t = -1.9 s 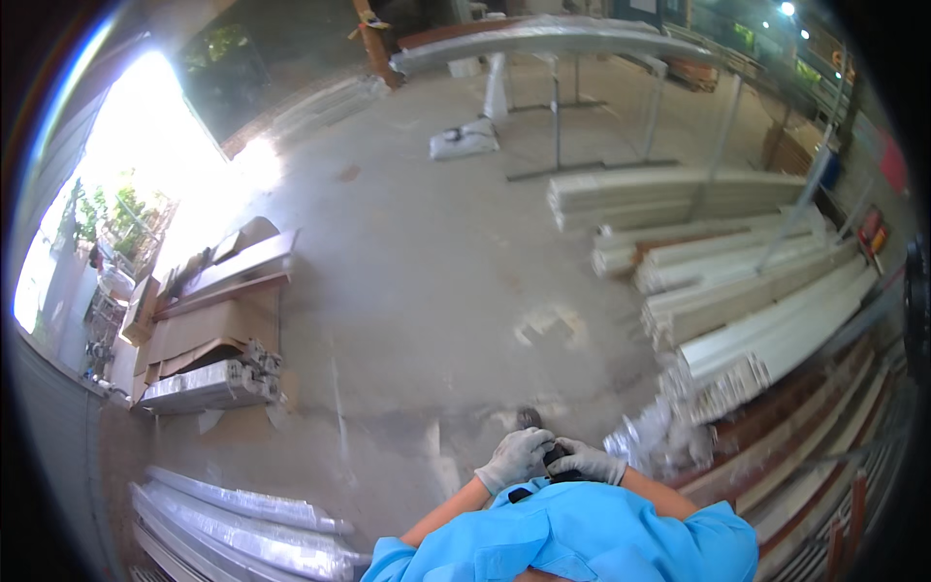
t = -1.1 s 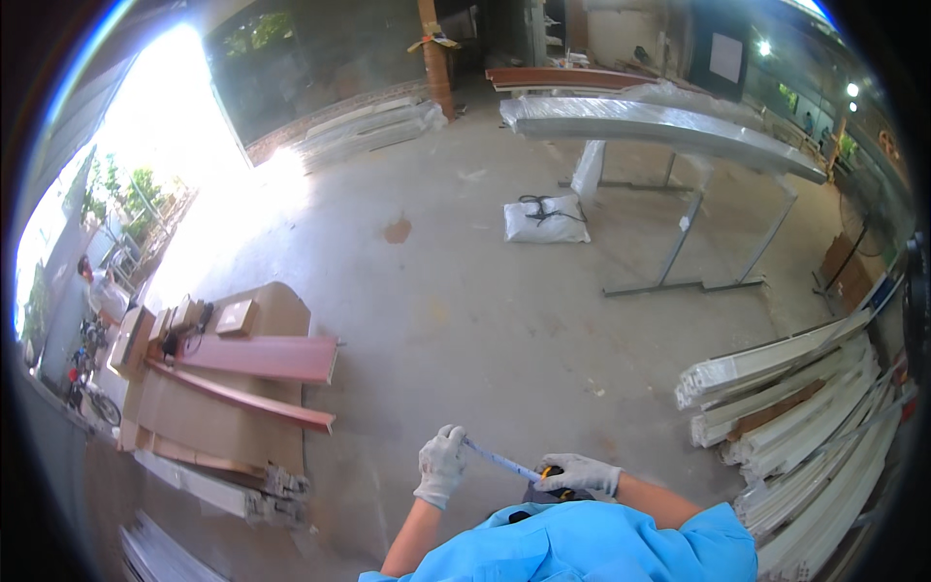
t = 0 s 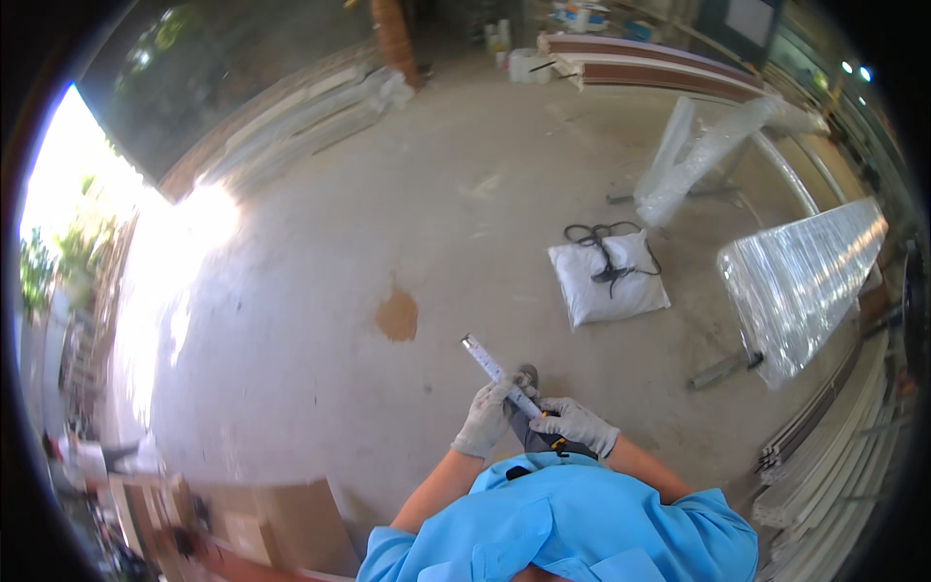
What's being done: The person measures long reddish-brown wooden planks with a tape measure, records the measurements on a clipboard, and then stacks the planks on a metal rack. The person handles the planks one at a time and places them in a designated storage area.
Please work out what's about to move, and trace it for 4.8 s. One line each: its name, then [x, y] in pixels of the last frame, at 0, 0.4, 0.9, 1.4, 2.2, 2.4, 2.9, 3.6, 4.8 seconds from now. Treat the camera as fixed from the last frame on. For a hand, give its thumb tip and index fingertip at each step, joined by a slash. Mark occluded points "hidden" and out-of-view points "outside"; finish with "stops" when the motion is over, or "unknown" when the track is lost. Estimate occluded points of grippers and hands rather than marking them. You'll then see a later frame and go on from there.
yellow and black tape measure: [544, 426] [486, 226] [445, 101] [504, 61] [576, 59] [598, 55] [628, 47] [647, 44] [639, 37]
left hand: [506, 375]/[522, 378] [414, 167]/[427, 172] [427, 52]/[437, 59] [469, 12]/[478, 16] [581, 57]/[581, 60] [604, 50]/[602, 52] [635, 43]/[635, 45] [617, 14]/[615, 15] [596, 13]/[591, 10]
right hand: [532, 425]/[525, 420] [474, 234]/[471, 236] [448, 107]/[434, 118] [498, 77]/[496, 85] [573, 55]/[573, 60] [596, 53]/[597, 57] [627, 47]/[628, 51] [645, 42]/[644, 45] [635, 34]/[635, 38]

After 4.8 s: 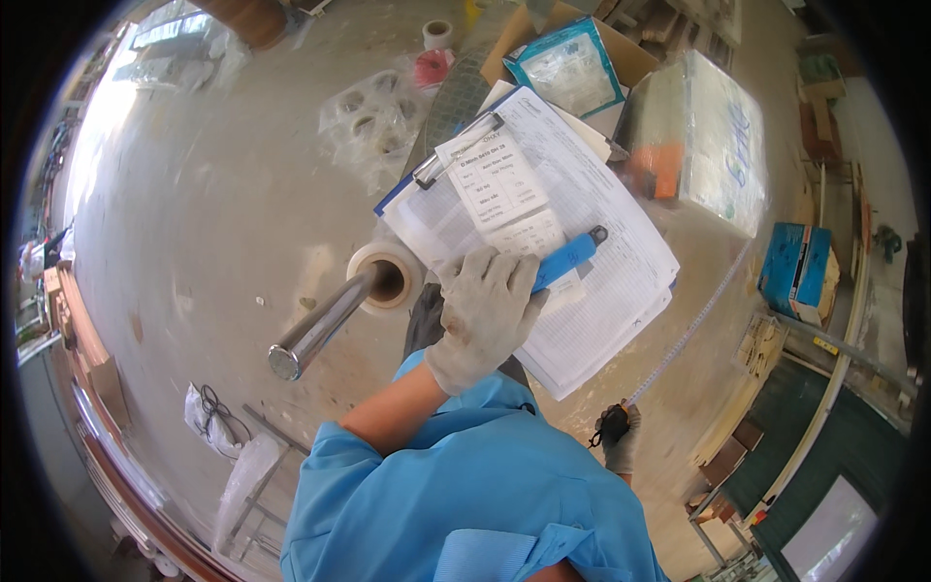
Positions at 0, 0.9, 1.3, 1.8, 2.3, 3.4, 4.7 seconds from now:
yellow and black tape measure: [614, 423] [618, 416] [618, 415] [617, 415] [622, 446] [313, 576] outside
blue utility knife: [560, 262] [565, 290] [562, 287] [554, 297] [554, 297] hidden hidden
long reddish-brown plank: [131, 490] [131, 490] [131, 490] [131, 490] [131, 490] [131, 490] outside
left hand: [536, 299]/[536, 264] [542, 321]/[539, 295] [535, 321]/[538, 288] [572, 381]/[578, 342] [664, 460]/[672, 424] outside outside
right hand: [634, 405]/[622, 401] [637, 397]/[625, 394] [638, 396]/[626, 392] [637, 398]/[626, 393] [638, 425]/[632, 414] [316, 563]/[323, 554] outside

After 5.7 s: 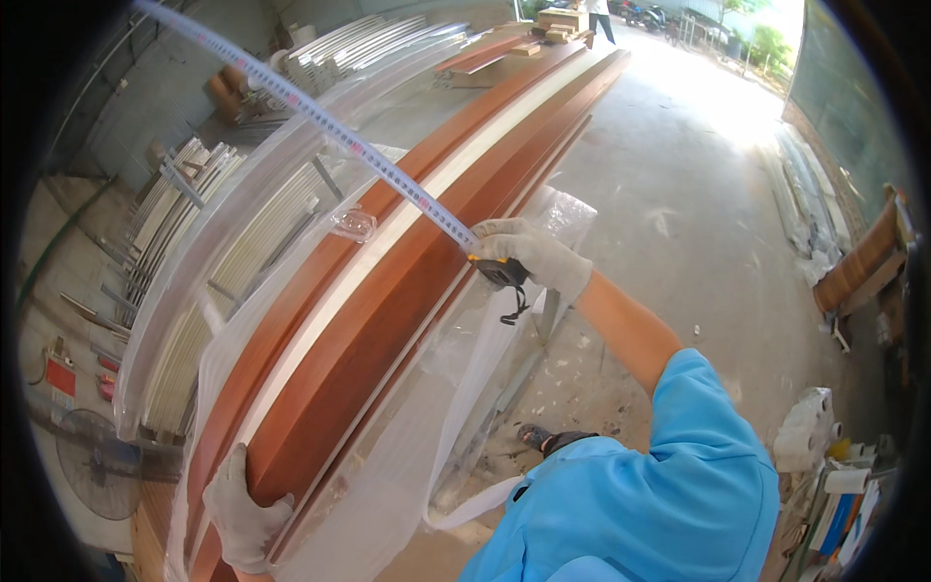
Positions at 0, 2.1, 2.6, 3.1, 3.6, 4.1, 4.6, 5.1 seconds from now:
yellow and black tape measure: [498, 266] [217, 545] [206, 529] [258, 423] [205, 542] [194, 511] [182, 491] [182, 507]
long reddish-brown plank: [400, 291] outside stops
left hand: [283, 501]/[237, 448] outside outside outside outside [214, 579]/[201, 578] [208, 566]/[197, 562] [206, 581]/[199, 577]
right hand: [474, 247]/[468, 252] [361, 343]/[366, 331] [315, 375]/[318, 357] [262, 438]/[270, 423] [242, 458]/[252, 444] [223, 429]/[236, 412] [209, 393]/[222, 373] [194, 460]/[202, 442]

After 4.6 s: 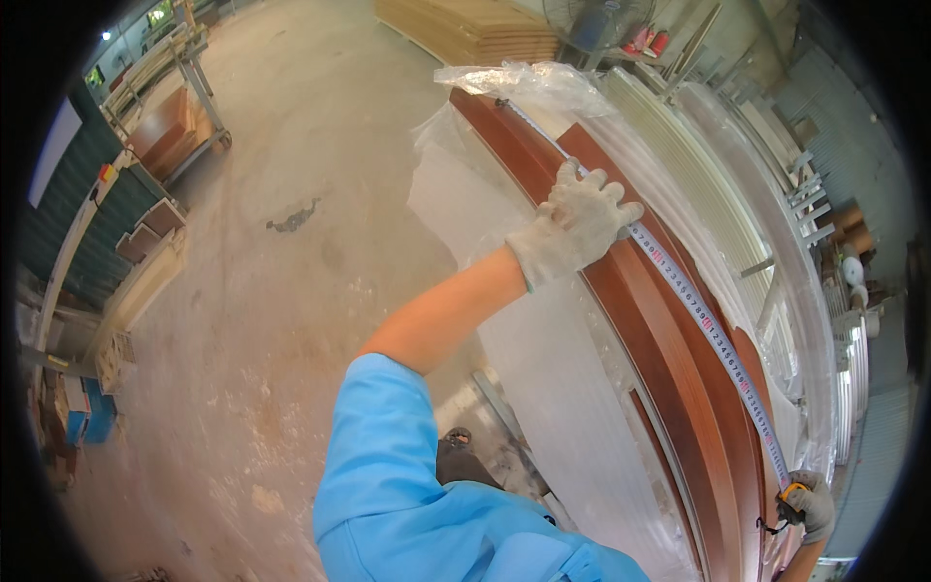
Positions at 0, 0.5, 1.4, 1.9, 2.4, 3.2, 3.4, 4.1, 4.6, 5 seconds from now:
yellow and black tape measure: [793, 502] [784, 456] [776, 457] [760, 568] outside outside outside hidden outside outside
left hand: [620, 233]/[627, 210] [582, 186]/[590, 176] [547, 166]/[560, 155] [695, 341]/[711, 285] [714, 581]/[739, 563] outside outside outside outside outside
right hand: [791, 499]/[786, 490] [780, 449]/[775, 442] [769, 454]/[764, 431] [747, 556]/[742, 540] outside outside outside outside stops

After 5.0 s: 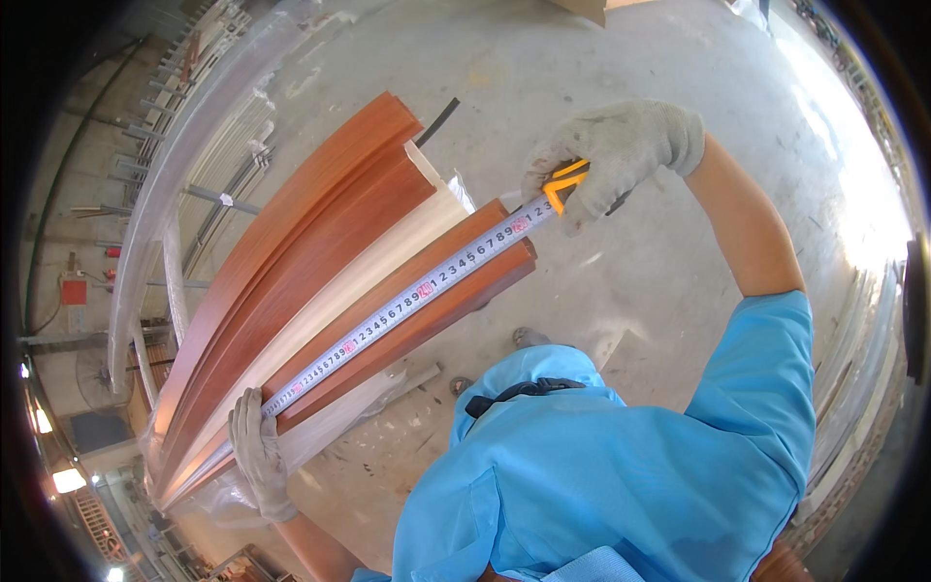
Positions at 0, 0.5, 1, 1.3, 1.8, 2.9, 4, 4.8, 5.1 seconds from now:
yellow and black tape measure: [573, 185] [574, 182] [575, 182] [571, 180] [378, 326] [313, 494] [386, 484] [343, 526] [259, 555]
left hand: [270, 420]/[254, 394] [303, 424]/[254, 386] [303, 424]/[255, 386] [303, 416]/[254, 380] [225, 453]/[232, 436] [218, 508]/[217, 503] [301, 542]/[298, 536] [405, 522]/[408, 508] [414, 548]/[416, 540]
right hand: [575, 222]/[551, 205] [579, 229]/[551, 201] [578, 226]/[553, 204] [593, 218]/[549, 194] [472, 222]/[439, 198] [325, 475]/[327, 460] [406, 481]/[411, 454] [357, 530]/[343, 517] [286, 555]/[252, 538]

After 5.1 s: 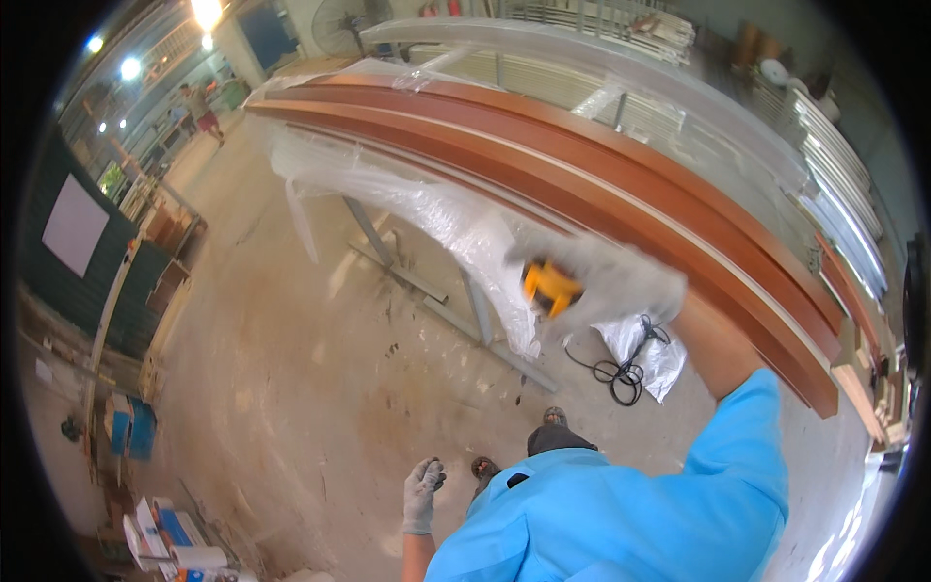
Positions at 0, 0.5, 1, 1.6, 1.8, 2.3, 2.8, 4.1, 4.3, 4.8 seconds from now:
yellow and black tape measure: [550, 287] [618, 70] [486, 137] [198, 443] [167, 476] [144, 544] [147, 550] hidden hidden hidden
left hand: [438, 465]/[437, 460] [466, 364]/[466, 363] [493, 297]/[486, 293] [305, 553]/[302, 545] outside/[305, 580] [289, 577]/[295, 578] outside [448, 261]/[466, 262] [446, 225]/[462, 224] [415, 145]/[428, 145]
right hand: [553, 333]/[518, 261] [599, 77]/[600, 55] [526, 164]/[463, 126] [188, 425]/[193, 428] [163, 473]/[164, 470] [154, 547]/[143, 545] [154, 534]/[141, 527] [624, 200]/[630, 176] [618, 200]/[624, 171] [595, 172]/[598, 138]

